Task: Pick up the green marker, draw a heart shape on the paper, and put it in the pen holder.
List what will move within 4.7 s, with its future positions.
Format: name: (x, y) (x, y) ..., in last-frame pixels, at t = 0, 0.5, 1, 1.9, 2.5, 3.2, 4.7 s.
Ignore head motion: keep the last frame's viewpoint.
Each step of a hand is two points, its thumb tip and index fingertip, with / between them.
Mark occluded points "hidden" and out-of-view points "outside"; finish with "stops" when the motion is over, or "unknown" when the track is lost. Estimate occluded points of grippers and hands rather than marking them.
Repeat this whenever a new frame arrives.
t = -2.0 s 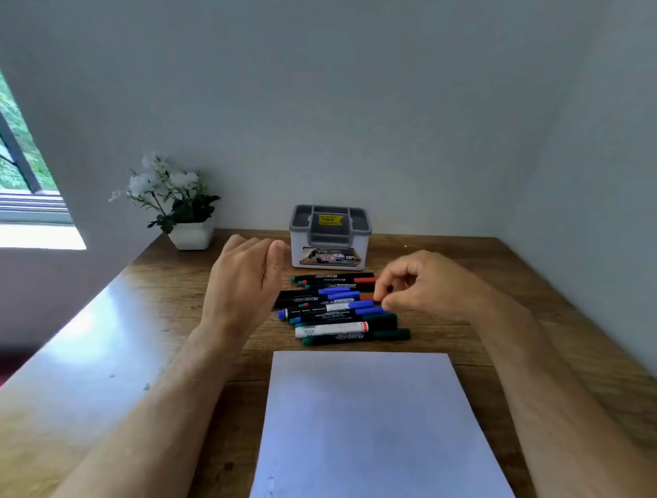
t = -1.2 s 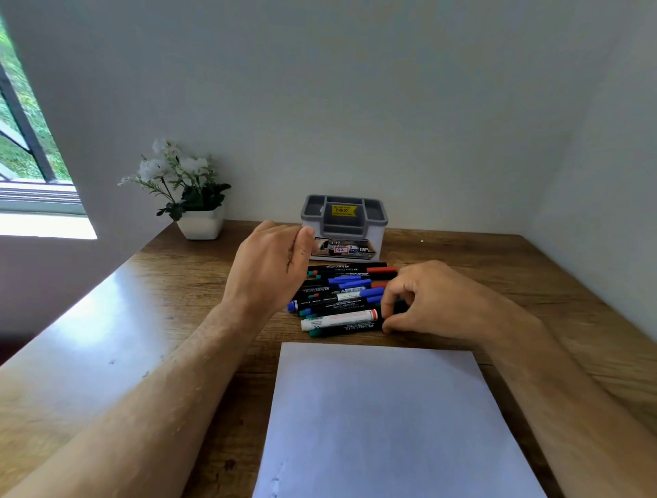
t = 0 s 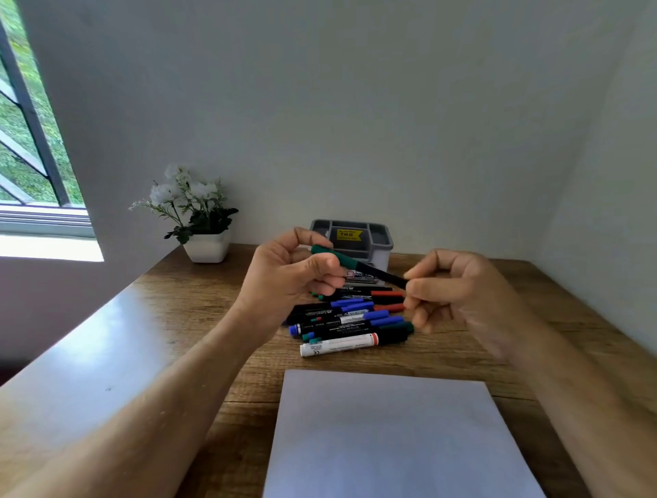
black marker with green cap: (370, 270) (392, 290) (396, 274) (366, 351) (344, 335) (338, 338) (382, 306)
left hand: (336, 259)/(333, 246) (356, 278)/(367, 253) (335, 254)/(345, 240) (313, 263)/(325, 249) (309, 262)/(323, 248) (314, 263)/(324, 250) (305, 252)/(308, 243)
right hand: (405, 285)/(405, 280) (374, 290)/(363, 281) (385, 268)/(386, 297) (323, 322)/(308, 355) (298, 353)/(305, 364) (294, 357)/(305, 370) (354, 286)/(343, 277)

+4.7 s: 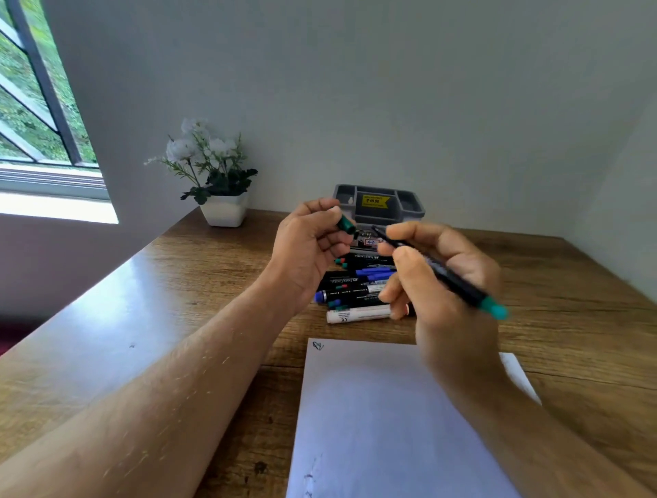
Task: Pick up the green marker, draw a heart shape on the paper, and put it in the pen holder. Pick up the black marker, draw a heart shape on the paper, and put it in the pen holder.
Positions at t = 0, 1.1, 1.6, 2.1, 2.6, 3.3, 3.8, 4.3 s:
black marker with green cap: (436, 269) (381, 245) (381, 249) (363, 202) (355, 170) (355, 185) stops
left hand: (334, 215)/(338, 205) (340, 202)/(340, 206) (347, 212)/(344, 208) (357, 185)/(330, 139) (358, 158)/(360, 116) (340, 155)/(337, 124) (338, 195)/(321, 168) (344, 211)/(330, 198)
right hand: (400, 248)/(387, 238) (385, 249)/(384, 239) (381, 255)/(383, 251) (391, 244)/(397, 242) (366, 257)/(375, 254) (387, 278)/(382, 267) (387, 301)/(367, 287) (377, 313)/(361, 297)

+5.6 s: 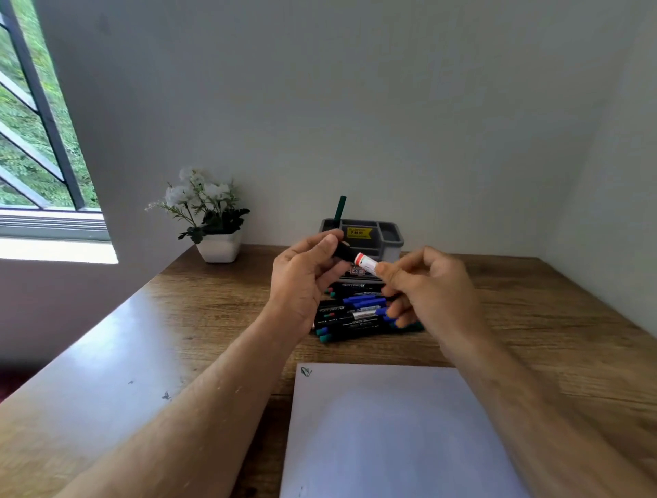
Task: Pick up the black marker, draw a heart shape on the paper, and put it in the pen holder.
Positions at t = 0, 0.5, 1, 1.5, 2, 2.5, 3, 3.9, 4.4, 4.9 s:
white marker with black cap: (373, 267) (393, 274) (393, 272) (403, 277) (391, 279) (387, 316) (366, 335) (361, 339) (368, 339) (389, 298)
left hand: (335, 240)/(341, 236) (355, 251)/(364, 235) (350, 244)/(362, 230) (328, 233)/(339, 220) (318, 236)/(324, 229) (315, 240)/(322, 232) (322, 241)/(328, 234) (330, 243)/(336, 236) (331, 243)/(336, 235) (323, 240)/(337, 236)
right hand: (381, 263)/(392, 268) (371, 267)/(366, 272) (365, 261)/(374, 282) (372, 259)/(386, 291) (387, 249)/(367, 239) (354, 296)/(342, 322) (330, 349)/(342, 357) (326, 352)/(338, 361) (336, 354)/(353, 363) (367, 289)/(366, 280)

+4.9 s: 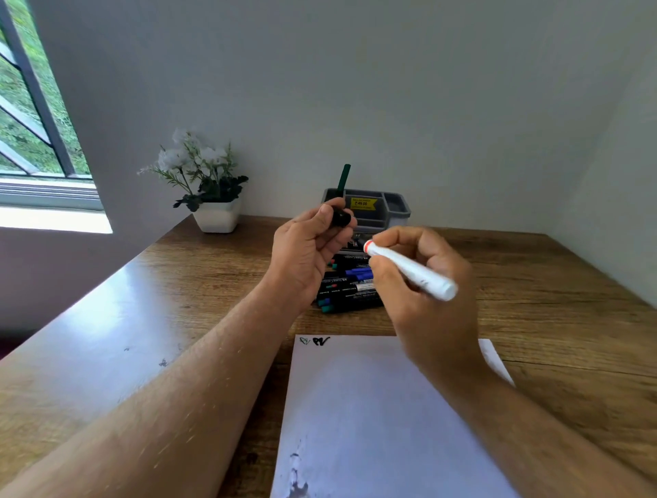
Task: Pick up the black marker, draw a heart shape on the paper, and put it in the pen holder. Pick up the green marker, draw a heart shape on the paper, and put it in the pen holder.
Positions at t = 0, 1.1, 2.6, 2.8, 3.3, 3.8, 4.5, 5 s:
white marker with black cap: (400, 264) (369, 248) (354, 212) (359, 166) (368, 168) (373, 191) (381, 188) (381, 188)
left hand: (327, 208)/(341, 204) (327, 199)/(334, 205) (350, 190)/(336, 155) (363, 145)/(350, 111) (372, 149)/(368, 123) (369, 174)/(379, 151) (341, 208)/(339, 197) (350, 228)/(349, 217)
right hand: (375, 256)/(374, 246) (368, 257)/(374, 248) (391, 256)/(380, 249) (385, 268)/(370, 259) (374, 271)/(362, 263) (371, 275)/(359, 266) (371, 295)/(360, 268) (364, 297)/(347, 283)

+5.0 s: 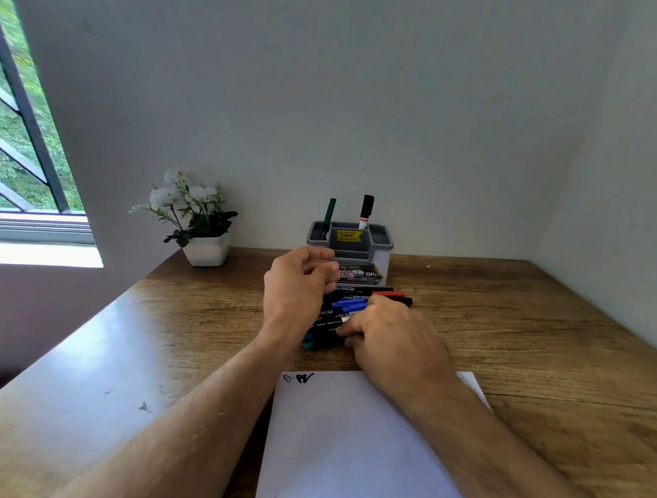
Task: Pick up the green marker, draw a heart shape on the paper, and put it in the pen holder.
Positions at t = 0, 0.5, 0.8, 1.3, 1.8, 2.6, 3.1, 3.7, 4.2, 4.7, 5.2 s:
black marker with green cap: (335, 342) (358, 277) (389, 262) (359, 280) (376, 276) (374, 277) (349, 299) (376, 340) (359, 341) stops
left hand: (334, 261)/(333, 252) (323, 244)/(321, 231) (333, 251)/(345, 246) (320, 238)/(327, 231) (343, 246)/(356, 233) (308, 231)/(315, 218) (302, 244)/(312, 233) (304, 246)/(312, 236) stops
right hand: (348, 331)/(332, 317) (365, 281)/(358, 269) (399, 255)/(395, 259) (369, 299)/(364, 281) (363, 271)/(360, 272) (371, 276)/(361, 266) (351, 301)/(338, 281) (334, 354)/(328, 349) (327, 361)/(337, 368) stops

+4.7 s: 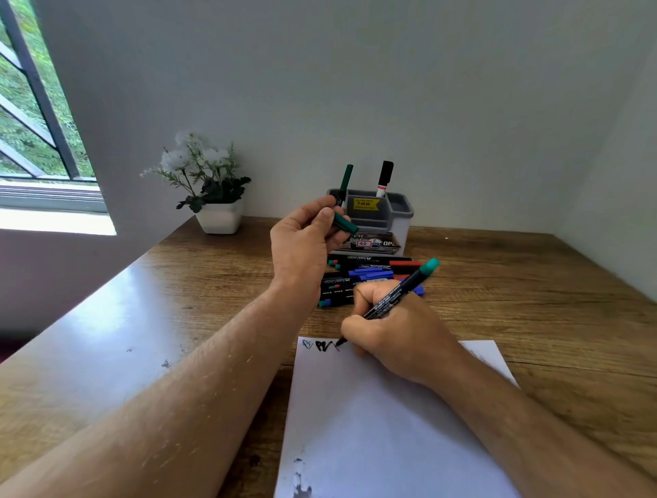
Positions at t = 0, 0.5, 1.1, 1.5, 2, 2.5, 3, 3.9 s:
black marker with green cap: (390, 301) (393, 302) (423, 294) (411, 273) (394, 262) (373, 249) (370, 247) (330, 143)
left hand: (325, 213)/(333, 201) (326, 212)/(333, 201) (329, 213)/(340, 205) (330, 213)/(340, 208) (337, 216)/(347, 208) (322, 211)/(333, 202) (333, 205)/(340, 198) (334, 125)/(318, 77)
right hand: (346, 326)/(358, 332) (348, 326)/(362, 332) (362, 296)/(374, 301) (391, 263)/(388, 245) (382, 258)/(389, 254) (377, 259)/(375, 237) (370, 260)/(372, 262) (379, 269)/(366, 257)

